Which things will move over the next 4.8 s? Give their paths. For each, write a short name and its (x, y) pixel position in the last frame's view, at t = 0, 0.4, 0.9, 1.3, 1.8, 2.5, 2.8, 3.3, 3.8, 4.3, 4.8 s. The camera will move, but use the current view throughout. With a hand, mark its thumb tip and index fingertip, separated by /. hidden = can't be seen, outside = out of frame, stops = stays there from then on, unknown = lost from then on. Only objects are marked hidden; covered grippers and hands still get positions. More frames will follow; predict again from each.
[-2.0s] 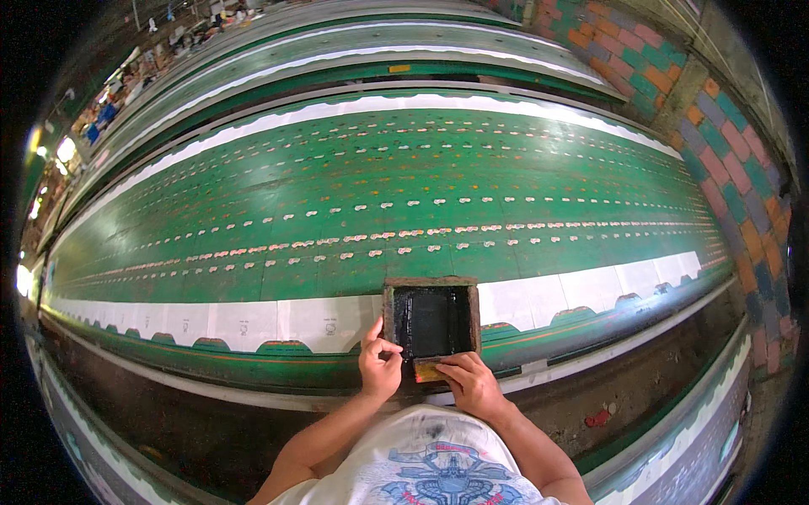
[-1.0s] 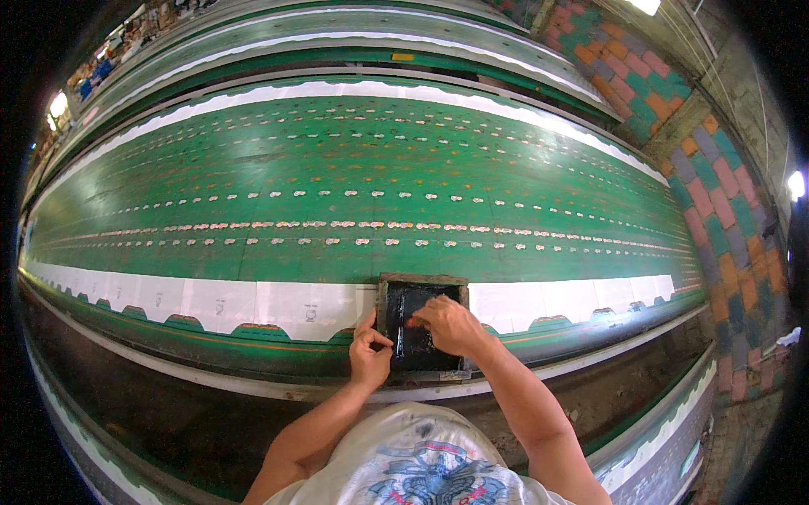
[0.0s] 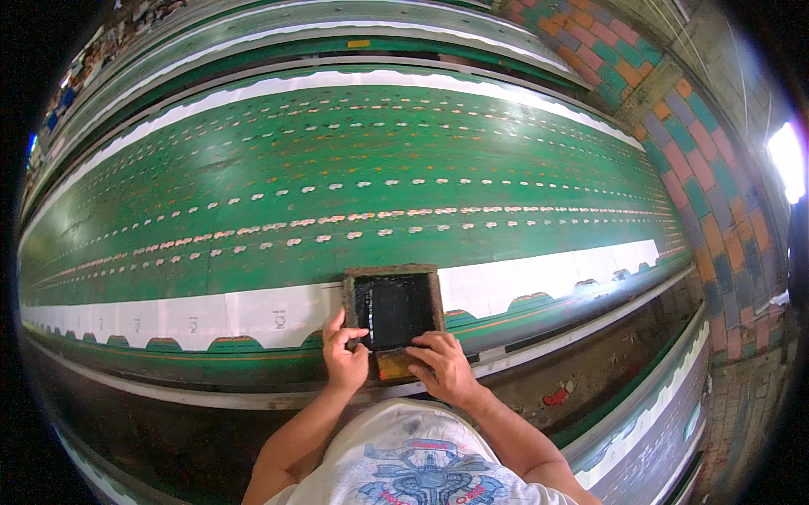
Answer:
wooden screen-printing frame with black ink: (394, 317) (451, 306) (484, 302) (481, 301) (486, 302) (482, 302) (512, 292) (556, 285) (546, 286) (552, 287) (554, 285)
small yellow-orange squeegee: (398, 365) (456, 352) (489, 343) (497, 340) (487, 270) (499, 341) (520, 334) (570, 316) (570, 313) (557, 261) (567, 312)
left hand: (357, 344)/(363, 334) (416, 334)/(423, 328) (445, 328)/(449, 319) (450, 327)/(455, 321) (455, 327)/(459, 323) (450, 327)/(456, 323) (477, 321)/(484, 317) (523, 310)/(528, 303) (523, 310)/(527, 305) (530, 302)/(532, 299) (532, 304)/(535, 290)
right hand: (415, 368)/(410, 348) (486, 345)/(488, 328) (518, 341)/(519, 324) (506, 348)/(491, 335) (495, 276)/(481, 267) (503, 352)/(494, 335) (541, 330)/(544, 315) (576, 330)/(576, 317) (577, 321)/(569, 310) (563, 266)/(553, 258) (574, 318)/(561, 307)

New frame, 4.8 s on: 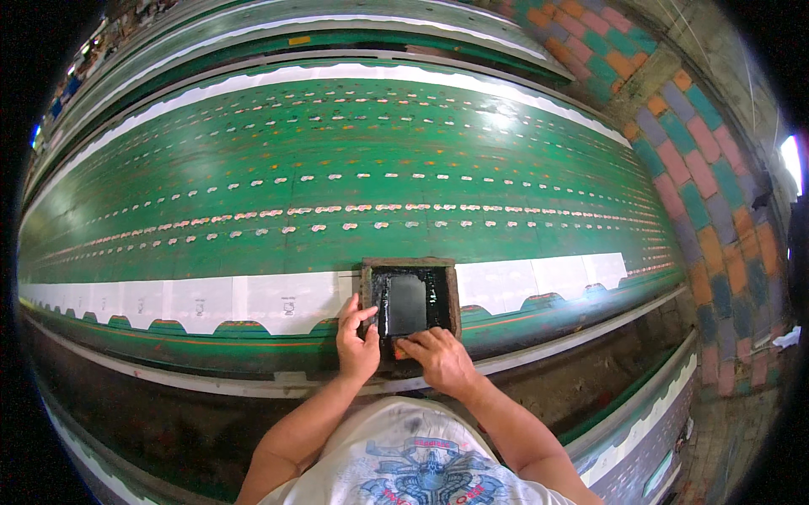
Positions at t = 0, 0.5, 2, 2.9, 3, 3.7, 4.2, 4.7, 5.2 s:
wooden screen-printing frame with black ink: (410, 308) (438, 302) (498, 300) (502, 299) (506, 299) (565, 287) stops
small yellow-orange squeegee: (412, 347) (433, 352) (491, 269) (492, 344) (494, 344) (558, 322) (555, 318) (554, 262) (560, 312)
left hand: (373, 328)/(374, 312) (396, 330)/(403, 320) (467, 321)/(472, 318) (467, 324)/(475, 319) (470, 324)/(477, 320) (534, 307)/(539, 302) (535, 307)/(540, 303) (540, 307)/(546, 304) (541, 308)/(547, 306)
right hand: (424, 357)/(401, 340) (452, 357)/(444, 343) (512, 275)/(498, 264) (532, 338)/(532, 322) (537, 335)/(539, 319) (588, 325)/(590, 314) (581, 322)/(574, 310) (576, 267)/(566, 258) (581, 315)/(571, 302)

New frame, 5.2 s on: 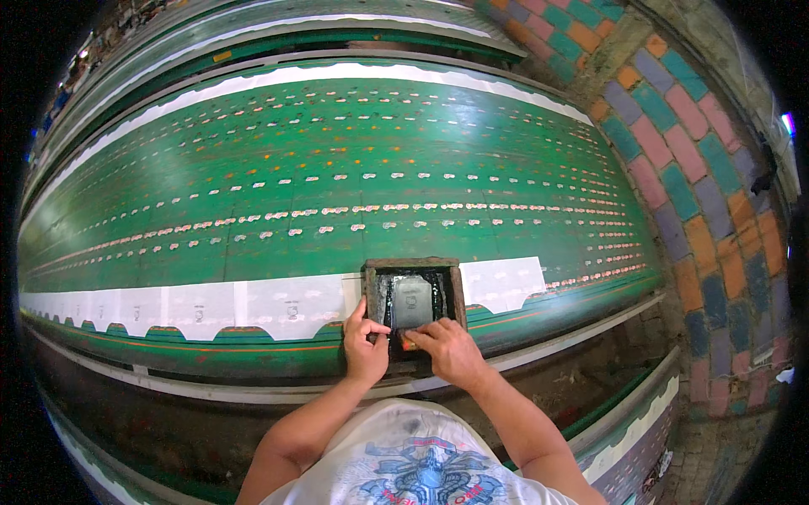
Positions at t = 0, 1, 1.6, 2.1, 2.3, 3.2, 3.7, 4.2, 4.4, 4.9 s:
wooden screen-printing frame with black ink: (413, 309) (490, 298) (490, 296) (496, 296) (498, 297) (499, 297) (488, 296) (511, 294) (529, 286) (582, 272)
small yellow-orange squeegee: (418, 340) (481, 339) (492, 338) (501, 322) (497, 285) (499, 334) (488, 332) (500, 334) (517, 326) (568, 309)
left hand: (381, 334)/(383, 334) (452, 321)/(458, 317) (461, 319)/(464, 317) (468, 319)/(473, 316) (469, 319)/(475, 316) (471, 320)/(476, 318) (458, 318)/(460, 307) (493, 331)/(484, 319) (512, 320)/(506, 307) (562, 299)/(560, 288)
right hand: (431, 351)/(409, 332) (524, 339)/(525, 325) (516, 350)/(514, 334) (522, 323)/(508, 315) (516, 288)/(504, 282) (518, 339)/(504, 325) (545, 326)/(543, 311) (571, 303)/(574, 280) (575, 307)/(567, 289) (612, 295)/(605, 275)

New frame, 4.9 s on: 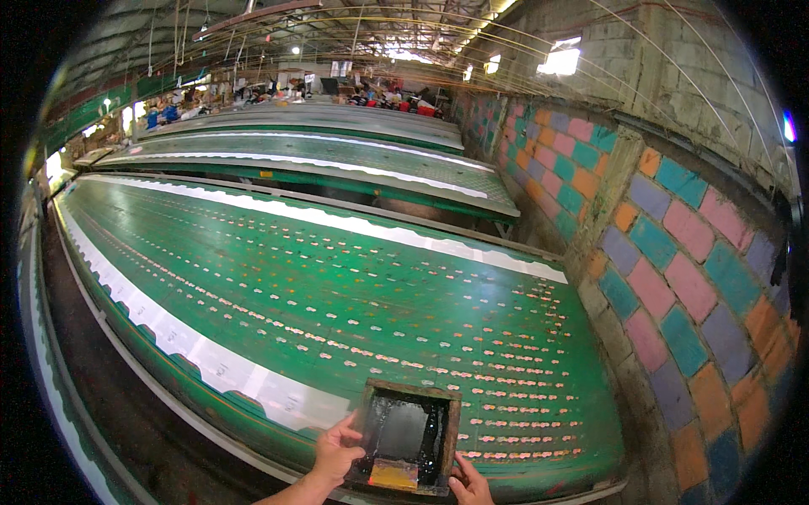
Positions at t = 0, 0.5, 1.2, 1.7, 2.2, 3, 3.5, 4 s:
wooden screen-printing frame with black ink: (403, 436) (502, 454) (566, 436) (622, 433) (643, 416) (617, 334) (583, 290) (558, 265)
small yellow-orange squeegee: (394, 475) (487, 489) (547, 475) (606, 466) (630, 448) (614, 363) (586, 316) (565, 289)
left hand: (365, 453)/(360, 438) (468, 478)/(464, 467) (536, 457)/(534, 456) (603, 454)/(604, 453) (627, 438)/(629, 436) (610, 345)/(610, 347) (577, 307)/(577, 308) (563, 282)/(562, 286)
right hand: (449, 478)/(453, 452) (545, 479)/(545, 455) (591, 471)/(595, 445) (642, 458)/(640, 434) (662, 438)/(660, 415) (636, 352)/(630, 333) (605, 298)/(594, 282) (576, 268)/(561, 255)

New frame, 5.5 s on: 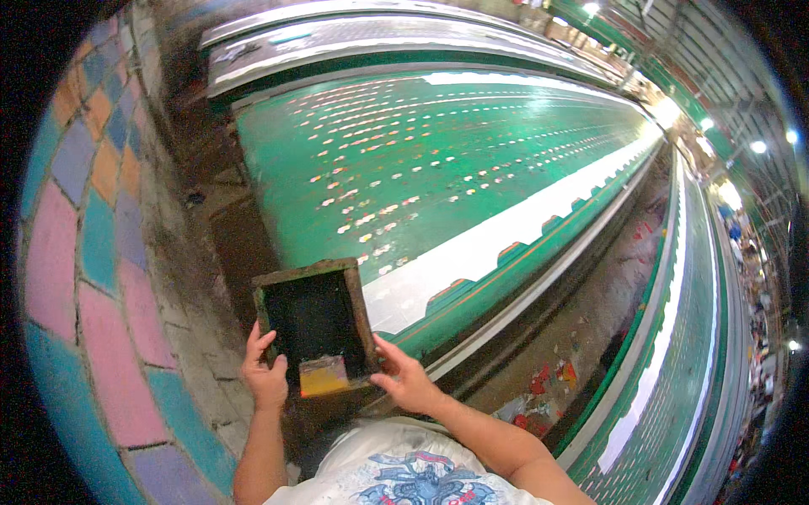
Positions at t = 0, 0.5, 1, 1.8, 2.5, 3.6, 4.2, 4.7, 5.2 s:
wooden screen-printing frame with black ink: (316, 327) (381, 321) (401, 308) (396, 305) (400, 307) (435, 286) (472, 263) (462, 268) (468, 269)
small yellow-orange squeegee: (324, 376) (403, 354) (423, 342) (418, 329) (397, 301) (455, 318) (493, 287) (495, 290) (463, 241)
left hand: (280, 359)/(274, 337) (360, 353)/(362, 346) (373, 338)/(372, 336) (374, 333)/(373, 331) (371, 333)/(367, 323) (412, 323)/(413, 312) (446, 295)/(445, 284) (445, 299)/(445, 291) (451, 298)/(454, 293)
right hand: (372, 380)/(374, 336) (431, 333)/(430, 314) (445, 345)/(435, 331) (431, 331)/(409, 330) (412, 305)/(387, 300) (471, 320)/(460, 312) (506, 289)/(498, 283) (501, 288)/(489, 286) (473, 244)/(458, 239)

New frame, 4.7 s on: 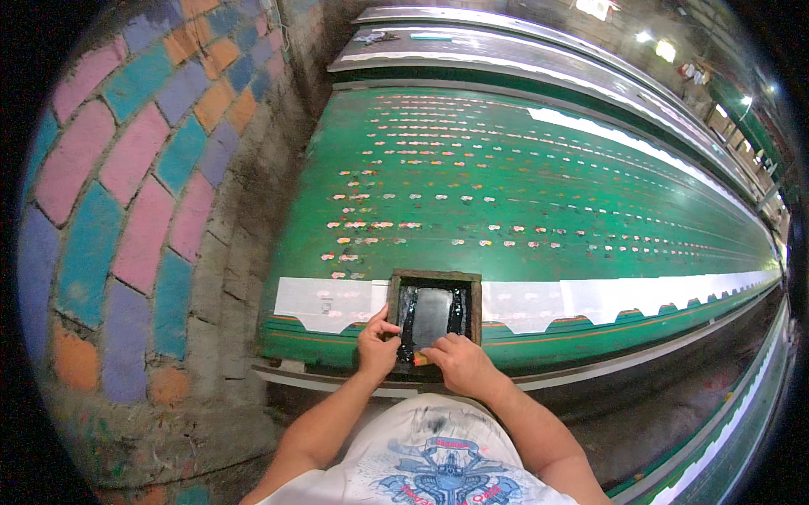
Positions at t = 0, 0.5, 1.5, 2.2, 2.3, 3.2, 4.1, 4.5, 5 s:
wooden screen-printing frame with black ink: (434, 319) (436, 324) (454, 324) (518, 318) (518, 318) (525, 320) (562, 318) (599, 311) (591, 313)
small yellow-orange squeegee: (431, 359) (438, 292) (452, 370) (531, 357) (530, 357) (531, 329) (562, 359) (606, 345) (605, 345)
left hand: (397, 338)/(398, 331) (401, 341)/(404, 338) (414, 346)/(424, 334) (486, 338)/(489, 328) (486, 337)/(489, 328) (493, 342)/(497, 340) (529, 340)/(535, 339) (568, 332)/(573, 328) (568, 333)/(572, 329)
right hand: (440, 361)/(426, 351) (448, 300)/(433, 287) (488, 367)/(493, 350) (537, 377)/(536, 360) (533, 374)/(529, 357) (539, 337)/(524, 322) (586, 354)/(589, 339) (615, 355)/(618, 341) (613, 352)/(605, 340)

